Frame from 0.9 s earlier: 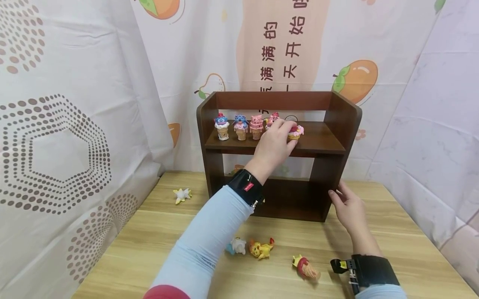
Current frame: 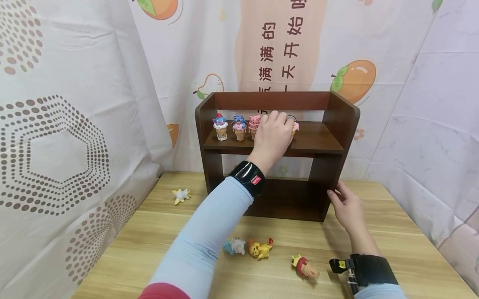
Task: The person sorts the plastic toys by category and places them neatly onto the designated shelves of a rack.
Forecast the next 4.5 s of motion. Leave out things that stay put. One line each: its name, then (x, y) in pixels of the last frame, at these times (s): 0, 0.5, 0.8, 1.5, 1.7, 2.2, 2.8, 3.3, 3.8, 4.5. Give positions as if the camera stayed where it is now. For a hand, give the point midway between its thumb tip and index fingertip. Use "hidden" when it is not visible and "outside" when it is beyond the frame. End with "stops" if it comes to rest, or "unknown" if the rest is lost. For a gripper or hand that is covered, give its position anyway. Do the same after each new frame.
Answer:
left hand: (296, 128) (298, 127) (298, 128) (297, 118) (293, 116) (287, 137) (291, 172) (294, 198) (299, 222) (302, 243)

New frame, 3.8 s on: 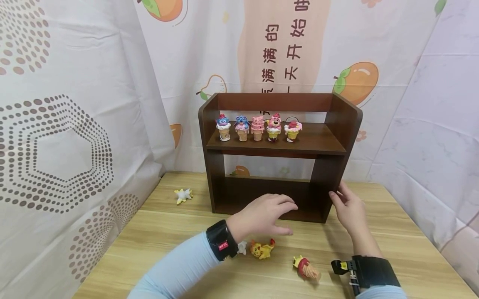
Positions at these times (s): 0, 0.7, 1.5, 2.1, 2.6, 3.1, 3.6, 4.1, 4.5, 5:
green alien ice cream cone toy: (305, 267) (305, 267) (305, 267) (307, 268) (307, 269) (308, 270) (308, 269) (308, 266) (306, 262) (302, 256)
left hand: (300, 223) (303, 244) (307, 267) (305, 270) (305, 270) (307, 269) (308, 268) (308, 267) stops

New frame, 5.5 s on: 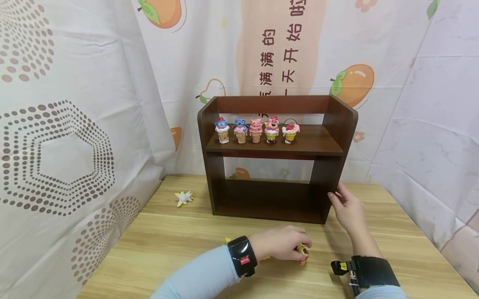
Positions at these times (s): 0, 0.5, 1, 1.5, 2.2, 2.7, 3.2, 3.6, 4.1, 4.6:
green alien ice cream cone toy: (303, 252) (304, 253) (304, 253) (302, 253) (301, 253) (301, 248) (302, 230) (303, 214) (305, 194) (306, 179)
left hand: (313, 258) (314, 254) (314, 254) (312, 254) (310, 256) (310, 249) (309, 230) (309, 213) (310, 193) (311, 179)

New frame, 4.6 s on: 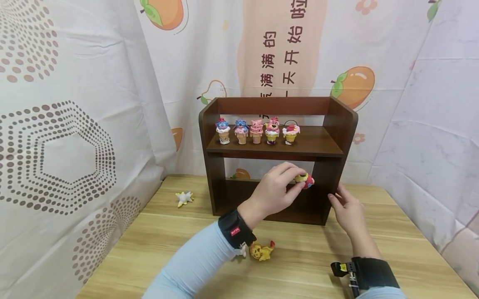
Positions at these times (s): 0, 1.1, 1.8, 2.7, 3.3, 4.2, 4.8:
green alien ice cream cone toy: (306, 180) (304, 150) (305, 137) (310, 139) (311, 138) (311, 137) (315, 135)
left hand: (311, 180) (309, 149) (310, 135) (319, 131) (317, 130) (318, 133) (322, 132)

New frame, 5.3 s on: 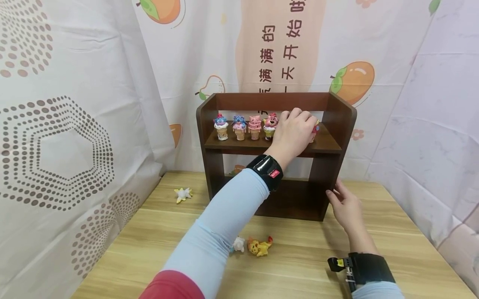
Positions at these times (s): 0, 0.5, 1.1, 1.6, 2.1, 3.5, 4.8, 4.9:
left hand: (321, 128) (321, 126) (309, 121) (289, 130) (264, 144) (188, 166) (190, 191) (190, 192)

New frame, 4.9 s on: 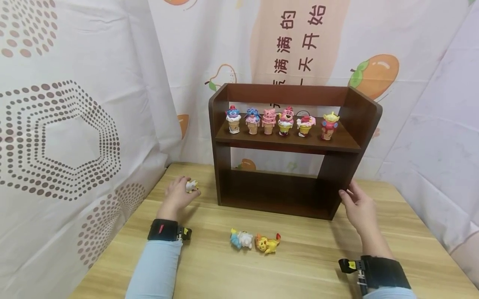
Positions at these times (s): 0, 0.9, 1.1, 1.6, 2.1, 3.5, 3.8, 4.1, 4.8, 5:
small white and yellow figurine: (192, 186) (192, 186) (192, 186) (193, 186) (192, 186) (190, 184) (189, 184) (187, 184) (186, 176) (185, 172)
left hand: (197, 186) (198, 186) (197, 187) (195, 189) (192, 189) (189, 188) (187, 189) (187, 188) (189, 180) (187, 175)

